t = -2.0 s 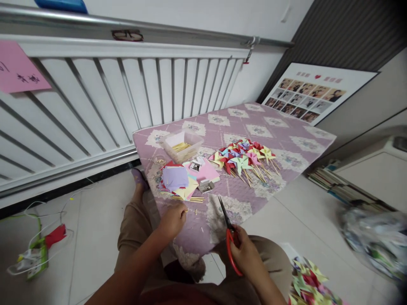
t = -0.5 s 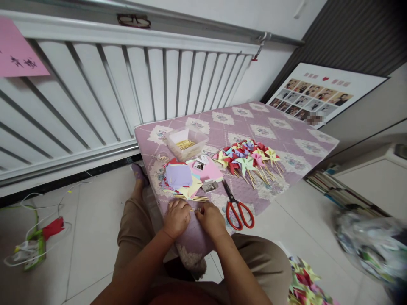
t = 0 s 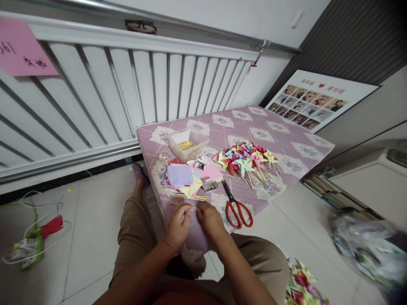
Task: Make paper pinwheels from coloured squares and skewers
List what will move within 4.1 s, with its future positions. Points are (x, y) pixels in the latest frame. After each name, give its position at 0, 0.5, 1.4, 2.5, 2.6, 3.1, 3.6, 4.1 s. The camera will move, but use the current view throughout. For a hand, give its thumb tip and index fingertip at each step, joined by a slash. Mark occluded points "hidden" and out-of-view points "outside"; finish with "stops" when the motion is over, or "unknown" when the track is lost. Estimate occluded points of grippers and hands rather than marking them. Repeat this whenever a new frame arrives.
right hand: (201, 210)/(199, 213) (204, 209)/(201, 211) (193, 218)/(189, 220) (210, 227)/(208, 229) (210, 226)/(208, 230) (211, 220)/(210, 224) (204, 218)/(201, 222) (206, 212)/(203, 214)

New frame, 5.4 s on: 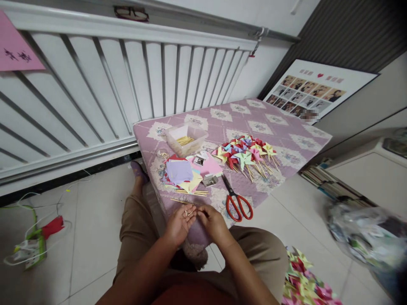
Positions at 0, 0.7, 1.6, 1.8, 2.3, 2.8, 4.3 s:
right hand: (200, 213)/(196, 213) (205, 218)/(204, 222) (197, 218)/(192, 217) (199, 218)/(195, 218) (200, 209)/(197, 210) (208, 215)/(206, 217) (200, 205)/(197, 206)

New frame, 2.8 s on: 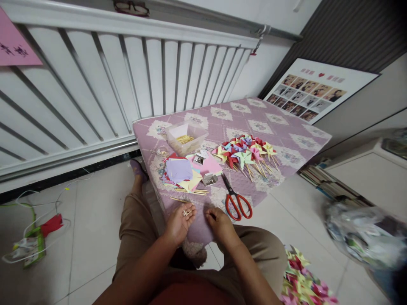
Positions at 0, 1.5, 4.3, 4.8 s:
bunch of small skewer offcuts: (187, 213) (188, 215) hidden (164, 141)
right hand: (208, 214)/(206, 216) (200, 204)/(197, 205) (206, 203)/(204, 204) (207, 202)/(204, 204)

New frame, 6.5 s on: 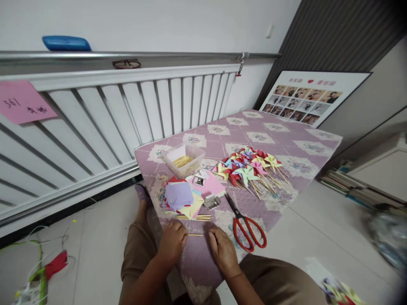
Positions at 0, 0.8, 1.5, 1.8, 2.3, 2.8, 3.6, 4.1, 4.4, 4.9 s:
lavender paper square: (179, 195) (182, 192) (180, 189) (176, 185) (168, 183) (177, 208) (199, 241) (197, 237) (199, 240) (200, 247)
left hand: (186, 234)/(187, 237) (185, 203)/(183, 195) (182, 197)/(183, 196) (176, 193)/(178, 198) (162, 187)/(165, 193) (167, 214)/(170, 210) (190, 245)/(190, 242) (190, 245)/(191, 241) (192, 248)/(192, 244) (193, 248)/(191, 244)
right hand: (211, 233)/(208, 234) (210, 233)/(208, 236) (209, 232)/(208, 236) (210, 232)/(208, 237) (210, 233)/(208, 237) (209, 234)/(207, 238) (223, 234)/(215, 235) (221, 246)/(217, 235) (207, 253)/(204, 246) (207, 251)/(205, 244)

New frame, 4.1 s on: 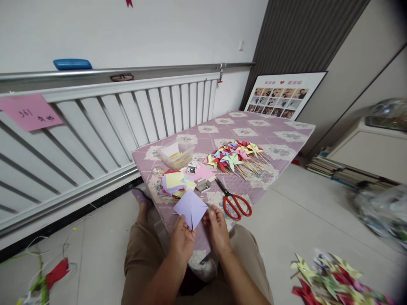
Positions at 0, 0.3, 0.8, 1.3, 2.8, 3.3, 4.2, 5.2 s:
red-handled scissors: (229, 197) (229, 197) (229, 197) (229, 197) (229, 197) (229, 197) (229, 198) (220, 260)
left hand: (185, 215)/(185, 212) (187, 217)/(186, 215) (187, 214)/(186, 214) (186, 215)/(187, 215) (191, 217)/(192, 217) (191, 217)/(190, 215) (187, 216)/(186, 215) (185, 216)/(185, 215)
right hand: (210, 210)/(208, 206) (198, 216)/(197, 213) (199, 215)/(198, 212) (199, 215)/(198, 214) (194, 218)/(196, 211) (194, 220)/(195, 212) (230, 205)/(229, 203) (222, 270)/(209, 258)

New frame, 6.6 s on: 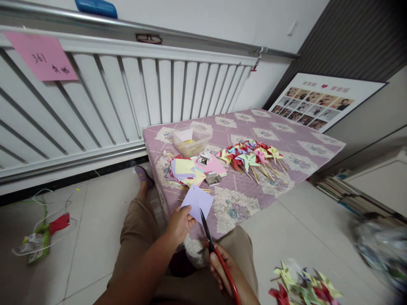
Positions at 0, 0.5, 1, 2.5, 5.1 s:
red-handled scissors: (212, 247) (212, 247) (212, 246) (232, 248) (200, 265)
lavender paper square: (197, 203) (197, 203) (197, 203) (192, 211) (185, 208)
left hand: (193, 206)/(193, 204) (193, 206)/(192, 204) (193, 205)/(192, 203) (186, 210)/(188, 208) (178, 211)/(182, 210)
right hand: (209, 251)/(202, 248) (208, 251)/(203, 247) (208, 250)/(202, 246) (227, 258)/(223, 242) (201, 275)/(191, 256)

